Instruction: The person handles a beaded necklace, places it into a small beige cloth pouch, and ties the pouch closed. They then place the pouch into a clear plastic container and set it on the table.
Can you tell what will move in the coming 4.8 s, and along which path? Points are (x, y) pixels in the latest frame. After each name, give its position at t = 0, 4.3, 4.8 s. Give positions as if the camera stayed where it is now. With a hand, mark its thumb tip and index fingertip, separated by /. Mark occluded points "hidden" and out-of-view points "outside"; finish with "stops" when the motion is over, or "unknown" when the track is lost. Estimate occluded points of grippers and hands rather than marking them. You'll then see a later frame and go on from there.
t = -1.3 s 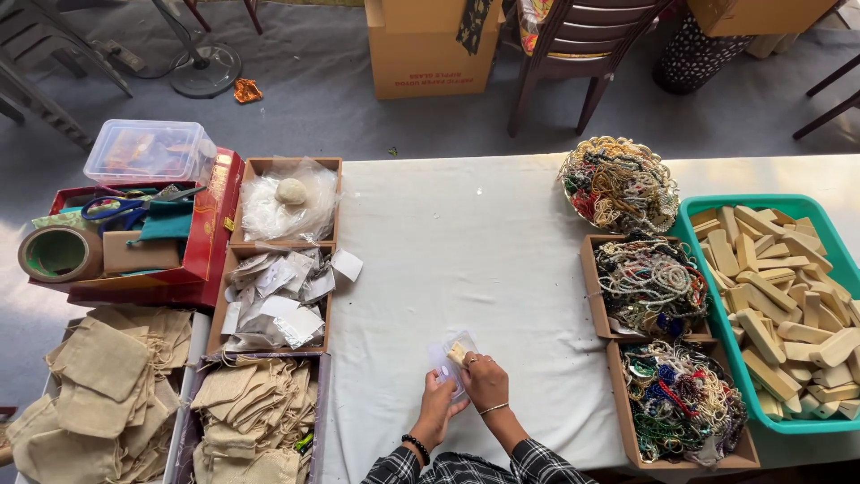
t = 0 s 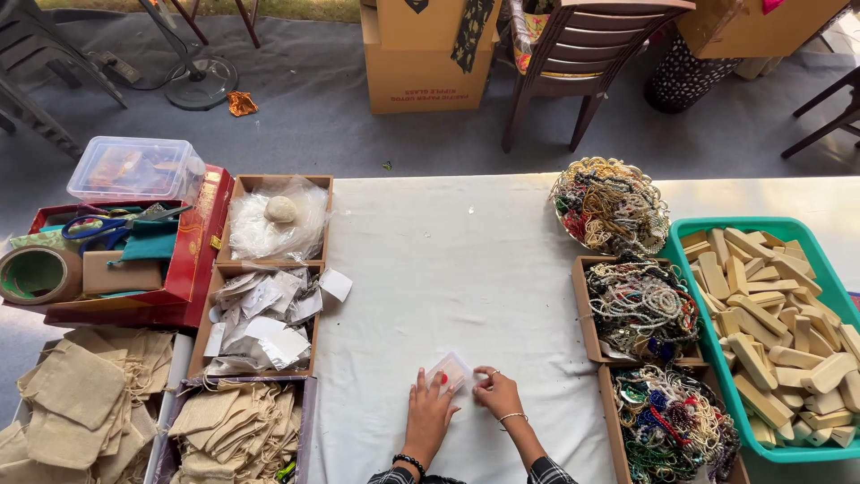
clear plastic container with red sticker: (449, 375) (371, 213) (371, 213)
right hand: (475, 389)/(472, 372) (523, 441)/(528, 398) (527, 444)/(532, 404)

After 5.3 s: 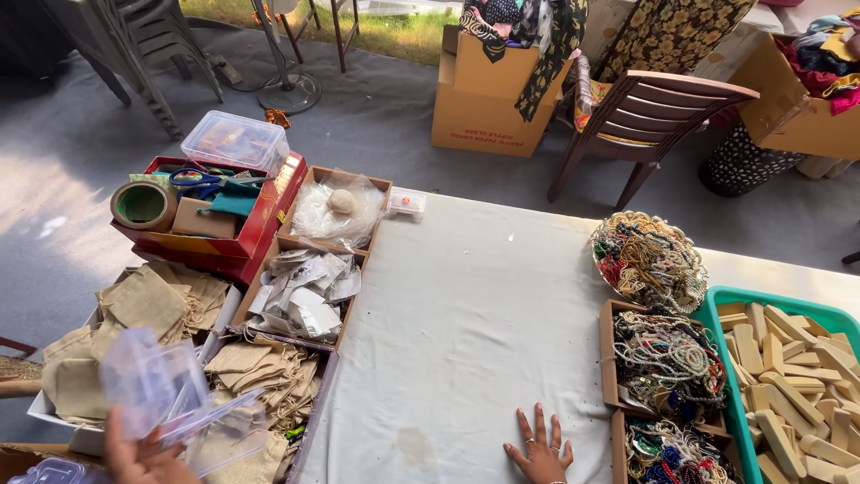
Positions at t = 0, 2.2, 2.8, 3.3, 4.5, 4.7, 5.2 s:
white beaded necklace: hidden hidden (634, 358) (485, 403) (477, 400) (477, 407) (483, 400)
right hand: (503, 448)/(518, 414) (631, 373)/(632, 364) (571, 376)/(574, 362) (503, 391)/(503, 385) (526, 411)/(527, 408) (526, 414)/(528, 411) (498, 412)/(507, 391)

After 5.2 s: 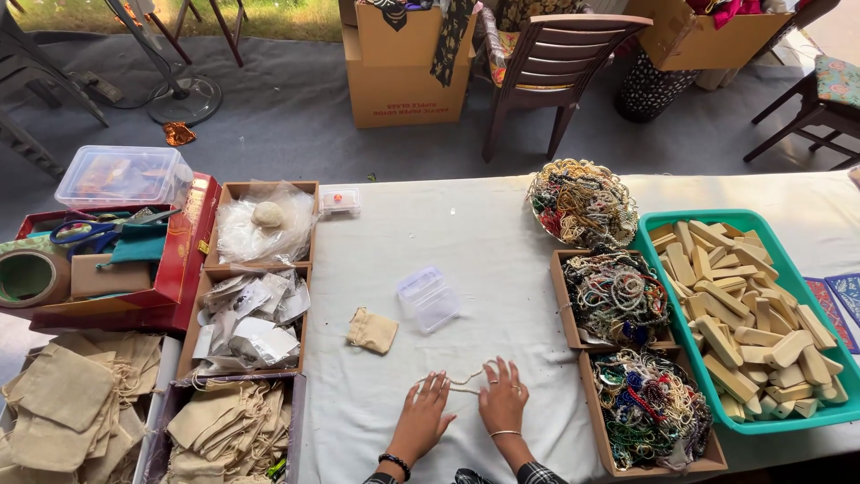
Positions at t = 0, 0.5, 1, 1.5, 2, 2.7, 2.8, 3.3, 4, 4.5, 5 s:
white beaded necklace: (464, 384) (462, 377) (446, 380) (443, 387) (449, 387) (459, 392) (449, 390) (457, 401) (452, 406) (454, 397) (482, 382)
left hand: (447, 413)/(441, 380) (426, 410)/(430, 384) (415, 391)/(416, 381) (435, 391)/(431, 377) (415, 395)/(405, 392) (434, 371)/(458, 370) (417, 366)/(446, 365) (425, 368)/(456, 374) (432, 379)/(452, 376) (448, 387)/(439, 369) (369, 337)/(353, 325)
right hand: (480, 391)/(484, 368) (502, 389)/(512, 366) (483, 378)/(475, 371) (460, 390)/(456, 377) (483, 383)/(489, 378) (470, 377)/(467, 372) (474, 377)/(473, 370) (471, 385)/(461, 380) (457, 398)/(450, 386) (453, 398)/(449, 384) (479, 385)/(480, 374)

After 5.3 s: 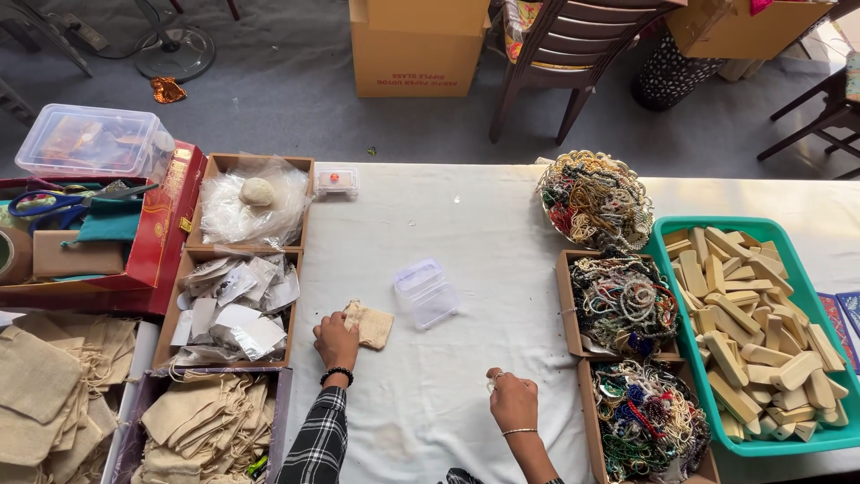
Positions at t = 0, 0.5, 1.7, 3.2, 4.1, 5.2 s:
white beaded necklace: (490, 384) (462, 379) hidden (460, 383) (454, 392) hidden
small beige cloth pouch: (370, 325) (415, 356) (439, 391) (447, 396) (452, 399) (440, 394)
left hand: (356, 326)/(345, 316) (398, 353)/(398, 344) (424, 381)/(421, 368) (445, 407)/(446, 373) (454, 401)/(452, 371) (436, 376)/(444, 376)
right hand: (497, 389)/(489, 374) (468, 382)/(456, 360) (460, 393)/(453, 388) (469, 379)/(464, 368) (457, 382)/(457, 375) (470, 377)/(470, 367)

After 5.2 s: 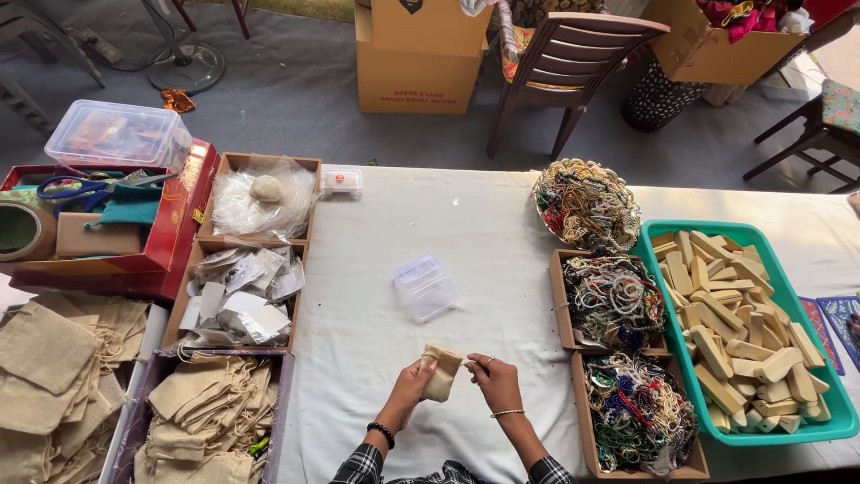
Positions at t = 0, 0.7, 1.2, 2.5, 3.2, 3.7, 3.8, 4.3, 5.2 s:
small beige cloth pouch: (439, 372) (439, 376) (447, 380) (445, 371) (449, 376) (458, 372) (457, 377) (454, 370) (441, 379)
left hand: (435, 362)/(443, 364) (438, 371)/(443, 362) (444, 374)/(452, 365) (443, 367)/(447, 373) (444, 385)/(441, 355) (412, 370)/(413, 365) (407, 367)/(409, 360) (437, 384)/(440, 386) (440, 381)/(437, 375)
right hand: (468, 364)/(468, 356) (457, 371)/(451, 360) (456, 365)/(461, 348) (455, 373)/(452, 360) (460, 372)/(456, 362) (467, 369)/(461, 360) (468, 369)/(461, 361) (460, 365)/(457, 355) (444, 384)/(440, 368)

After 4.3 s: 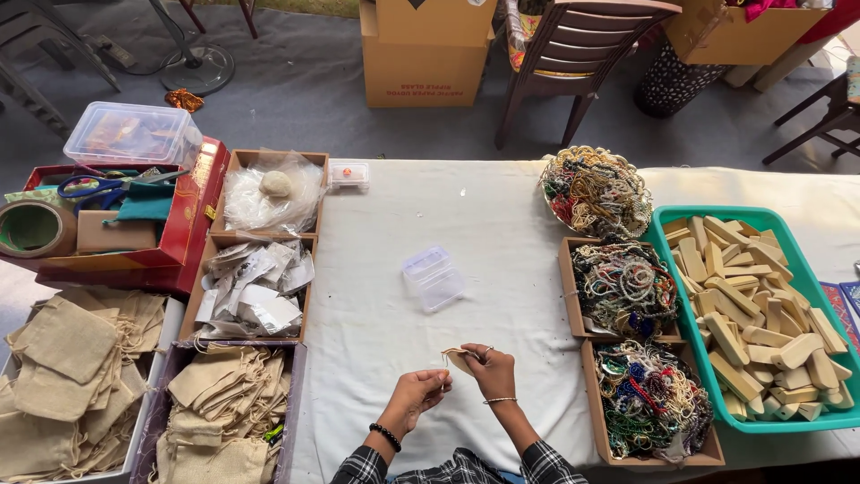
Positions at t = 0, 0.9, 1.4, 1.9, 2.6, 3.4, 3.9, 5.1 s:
clear hinged plastic container: (433, 278) (433, 278) (433, 278) (433, 278) (433, 278) (427, 310) (407, 356) (440, 349)
small beige cloth pouch: (461, 359) (448, 367) (454, 377) (448, 379) (463, 362) (467, 368) (427, 341) (439, 352)
left hand: (444, 372)/(448, 374) (447, 369)/(445, 364) (448, 378)/(456, 368) (430, 358)/(451, 368) (447, 345)/(441, 333) (435, 333)/(440, 315) (426, 383)/(427, 366) (427, 348)/(420, 324)
right hand: (467, 354)/(464, 344) (451, 372)/(447, 357) (462, 367)/(458, 357) (466, 383)/(453, 380) (476, 366)/(472, 362) (480, 371)/(477, 369) (443, 355)/(436, 344) (449, 356)/(458, 327)

